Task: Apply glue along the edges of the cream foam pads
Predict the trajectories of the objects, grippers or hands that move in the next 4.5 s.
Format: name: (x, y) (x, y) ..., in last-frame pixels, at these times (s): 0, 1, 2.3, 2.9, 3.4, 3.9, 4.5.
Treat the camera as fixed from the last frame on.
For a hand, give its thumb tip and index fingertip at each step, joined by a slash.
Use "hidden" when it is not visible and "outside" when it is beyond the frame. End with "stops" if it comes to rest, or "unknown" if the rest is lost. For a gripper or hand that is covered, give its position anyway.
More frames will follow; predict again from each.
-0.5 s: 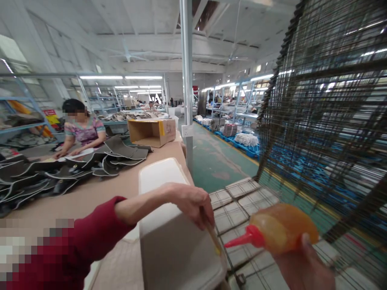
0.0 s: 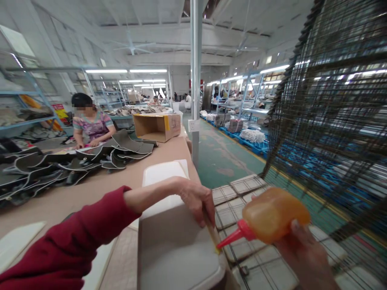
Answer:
amber glue bottle with red nozzle: (279, 221) (255, 210) hidden hidden (243, 213) (235, 196) (224, 201)
cream rounded rectangular foam pad: (175, 238) (158, 223) (149, 215) (141, 213) (156, 220) (161, 218) (152, 224)
left hand: (202, 231)/(213, 235) (180, 208)/(191, 205) (170, 191)/(177, 191) (165, 186)/(172, 186) (167, 183)/(170, 184) (166, 181)/(164, 182) (164, 181)/(163, 183)

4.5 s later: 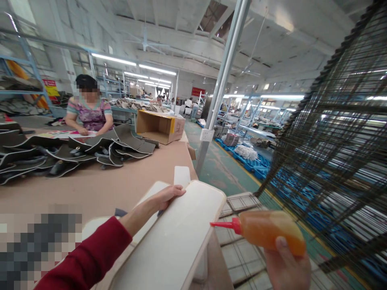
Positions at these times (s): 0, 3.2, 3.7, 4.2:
amber glue bottle with red nozzle: (266, 230) hidden (257, 211) (248, 228)
cream rounded rectangular foam pad: (172, 246) (183, 206) (195, 227) (196, 222)
left hand: (187, 193)/(183, 194) (170, 174)/(170, 174) (191, 183)/(190, 183) (196, 180)/(193, 180)

